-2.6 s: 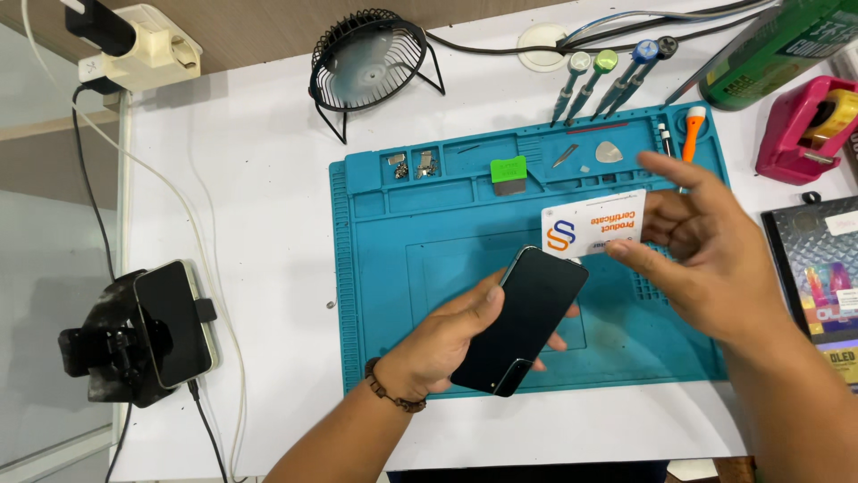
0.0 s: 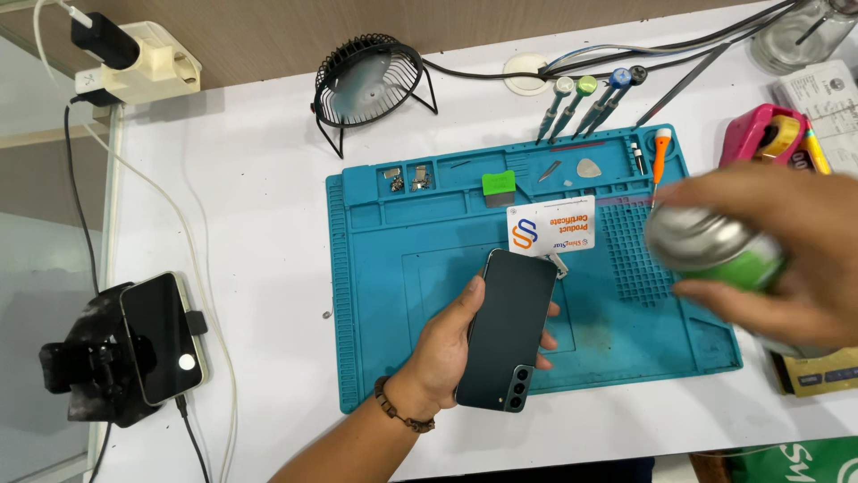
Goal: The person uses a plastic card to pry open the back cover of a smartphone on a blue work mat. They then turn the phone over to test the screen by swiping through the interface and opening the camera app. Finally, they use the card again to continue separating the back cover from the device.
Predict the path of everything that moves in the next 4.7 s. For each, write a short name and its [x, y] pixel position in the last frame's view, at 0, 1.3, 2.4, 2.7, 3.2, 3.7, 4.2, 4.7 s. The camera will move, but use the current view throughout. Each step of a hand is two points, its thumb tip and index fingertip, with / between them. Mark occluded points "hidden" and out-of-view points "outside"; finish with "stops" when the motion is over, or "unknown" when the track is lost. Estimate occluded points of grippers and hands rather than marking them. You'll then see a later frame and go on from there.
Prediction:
dark green smartphone: [507, 330] [514, 343] [533, 444] stops
white plastic card with logo: [551, 227] [559, 237] [552, 344] [552, 350] [567, 358] [580, 357] [591, 359] [596, 367]
green spray can: [741, 266] [773, 62] [713, 113] stops
left hand: [480, 283]/[545, 290] [493, 292]/[550, 286] [500, 381]/[581, 409] [502, 385]/[585, 426] [505, 391]/[586, 426] [507, 394]/[584, 421] [506, 393]/[577, 406] [499, 395]/[569, 394]
right hand: [667, 320]/[637, 226] outside/[828, 23] [540, 371]/[573, 373] [544, 382]/[573, 380] [562, 392]/[591, 388] [570, 392]/[602, 393] [576, 391]/[600, 400] [577, 392]/[594, 404]

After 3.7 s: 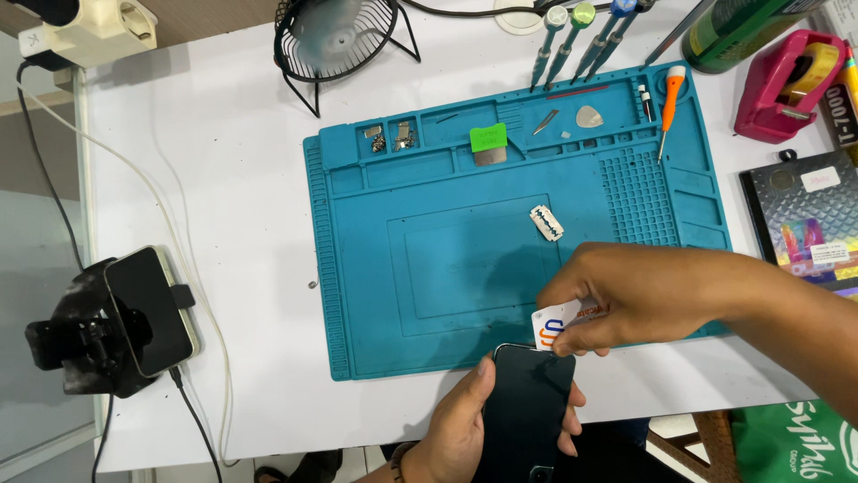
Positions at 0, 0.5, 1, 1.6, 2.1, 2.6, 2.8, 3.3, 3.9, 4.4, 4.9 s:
dark green smartphone: [524, 419] [524, 417] [519, 417] [509, 411] [493, 340] [469, 277] [467, 276] [465, 279] [471, 283] stops
white plastic card with logo: [567, 323] [579, 325] [583, 333] [581, 345] [571, 274] [546, 226] [538, 223] [538, 238] [545, 255] [545, 254] [541, 263]
left hand: [491, 362]/[572, 387] [490, 361]/[566, 371] [482, 363]/[557, 360] [466, 366]/[531, 347] [489, 322]/[512, 278] [467, 265]/[446, 215] [468, 264]/[456, 232] [471, 268]/[458, 239] [484, 278]/[470, 259] stops
right hand: [556, 360]/[589, 360] [561, 358]/[587, 367] [562, 360]/[581, 372] [557, 359]/[567, 370] [546, 288]/[550, 291] [522, 239]/[533, 244] [513, 239]/[519, 238] [510, 248]/[516, 247] [515, 265]/[524, 272] [517, 265]/[522, 263] [514, 264]/[525, 286]

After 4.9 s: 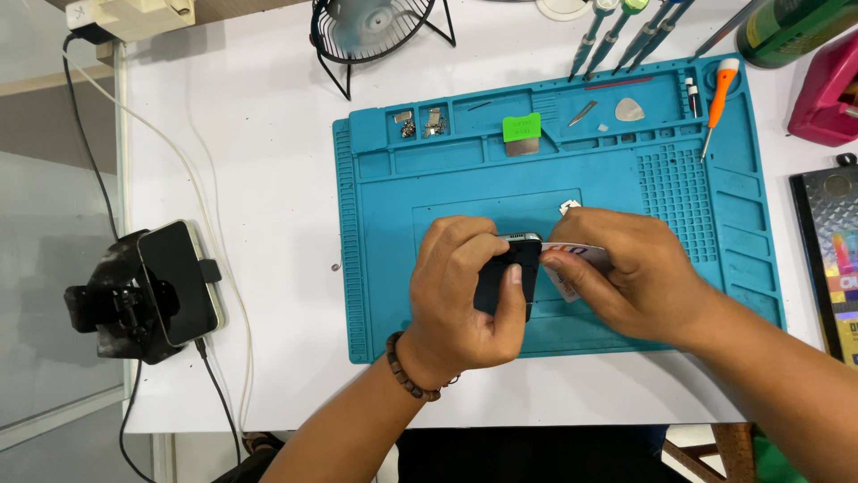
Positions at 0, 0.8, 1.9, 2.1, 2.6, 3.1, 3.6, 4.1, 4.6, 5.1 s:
dark green smartphone: [504, 278] [501, 276] [486, 256] [486, 254] [485, 252] [483, 254] [480, 255] [479, 256] [534, 255] [750, 241]
white plastic card with logo: [576, 260] [568, 279] [558, 256] [557, 256] [553, 260] [552, 268] [551, 272] [552, 276] [606, 285] [771, 305]
left hand: [514, 275]/[505, 255] [504, 275]/[508, 256] [485, 236]/[477, 192] [488, 234]/[476, 190] [480, 228]/[471, 190] [476, 228]/[467, 191] [474, 229]/[465, 193] [474, 230]/[466, 193] [531, 227]/[526, 189] [757, 216]/[761, 180]
right hand: [548, 260]/[558, 283] [545, 276]/[536, 284] [538, 249]/[532, 260] [537, 248]/[529, 261] [535, 251]/[530, 264] [532, 259]/[528, 271] [533, 262]/[525, 272] [531, 268]/[521, 276] [584, 269]/[580, 284] [750, 289]/[752, 289]

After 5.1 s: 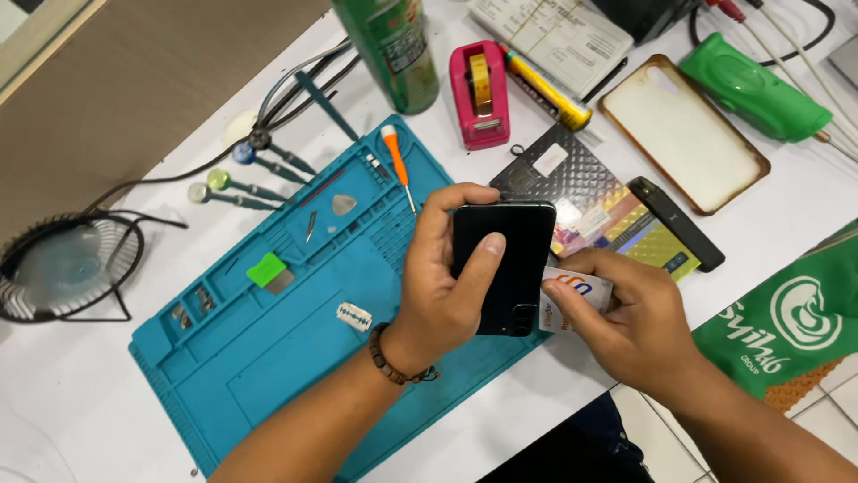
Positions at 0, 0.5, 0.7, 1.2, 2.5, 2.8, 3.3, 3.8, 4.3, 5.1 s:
dark green smartphone: [503, 268] [604, 218] [618, 211] [613, 201] [607, 234] [583, 285] [527, 312] [519, 321] [512, 328] [479, 330]
white plastic card with logo: [574, 299] [655, 271] [669, 268] [660, 262] [656, 274] [656, 268] [599, 275] [589, 267] [567, 263] [585, 288]
left hand: [496, 246]/[495, 207] [611, 208]/[611, 161] [632, 201]/[634, 153] [625, 187]/[626, 144] [630, 206]/[624, 169] [596, 251]/[594, 204] [513, 257]/[538, 274] [519, 262]/[561, 261] [528, 281]/[568, 273] [539, 307]/[547, 292]
right hand: [551, 292]/[558, 288] [641, 254]/[639, 254] [651, 247]/[651, 248] [640, 244]/[640, 242] [645, 251]/[641, 257] [643, 244]/[641, 254] [583, 255]/[583, 266] [564, 259]/[568, 264] [552, 280]/[559, 278] [559, 316]/[560, 301]

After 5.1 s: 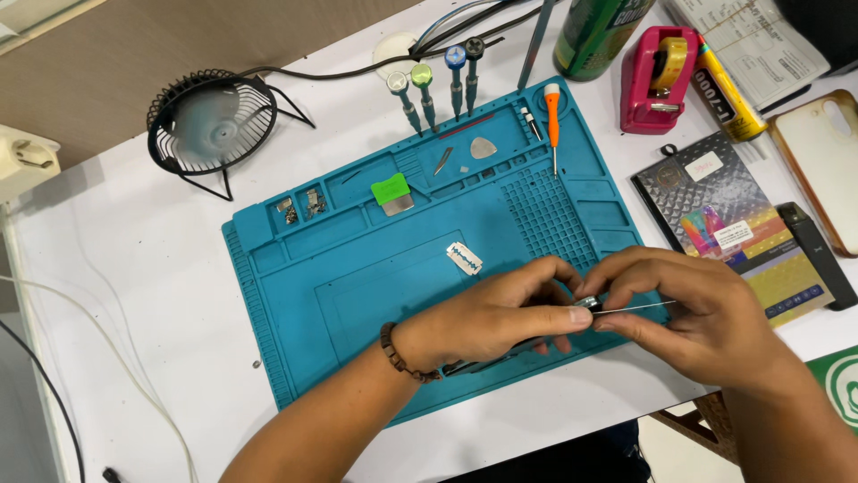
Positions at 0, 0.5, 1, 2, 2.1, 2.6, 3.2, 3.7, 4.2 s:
dark green smartphone: [523, 341] [527, 282] [443, 332] [431, 353] [431, 355] [425, 346] [424, 355] stops
white plastic card with logo: [634, 307] [632, 299] [544, 360] [521, 363] [532, 366] [530, 367] [547, 395] [557, 409] [527, 371]
left hand: [587, 323]/[592, 309] [427, 278]/[484, 254] [341, 321]/[419, 264] [348, 319]/[446, 306] [345, 317]/[442, 309] [333, 311]/[425, 299] [336, 315]/[422, 316] [335, 315]/[416, 321] [343, 315]/[437, 318]
right hand: [606, 333]/[607, 319] [617, 296]/[633, 290] [551, 344]/[558, 345] [515, 344]/[513, 350] [519, 358]/[517, 340] [518, 372]/[517, 361] [527, 397]/[528, 385] [532, 402]/[537, 392] [518, 377]/[515, 381]

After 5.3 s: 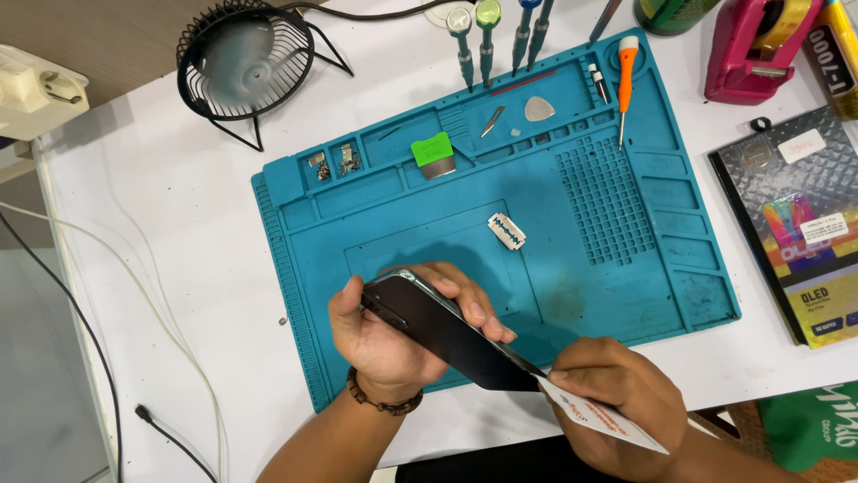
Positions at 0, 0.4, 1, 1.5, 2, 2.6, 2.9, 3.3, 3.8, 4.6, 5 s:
dark green smartphone: [452, 331] [453, 328] [495, 349] [491, 357] [497, 359] [498, 365] [500, 366] [500, 371] [499, 373] [500, 374] [493, 374]
white plastic card with logo: [601, 415] [593, 393] [597, 320] [594, 332] [595, 298] [590, 295] [580, 284] [547, 273] [505, 281] [478, 295] [469, 288]
left hand: [356, 289]/[455, 305] [367, 288]/[464, 300] [428, 298]/[507, 300] [434, 298]/[504, 302] [449, 301]/[520, 305] [456, 307]/[523, 320] [460, 306]/[523, 314] [471, 298]/[540, 296] [463, 293]/[547, 305] [446, 276]/[552, 317] [437, 272]/[549, 318]
right hand: [551, 402]/[560, 386] [540, 379]/[553, 374] [549, 335]/[553, 354] [548, 335]/[546, 345] [552, 326]/[554, 335] [550, 320]/[555, 330] [546, 314]/[551, 323] [552, 307]/[569, 311] [520, 304]/[532, 304] [498, 316]/[529, 318] [493, 310]/[524, 309]

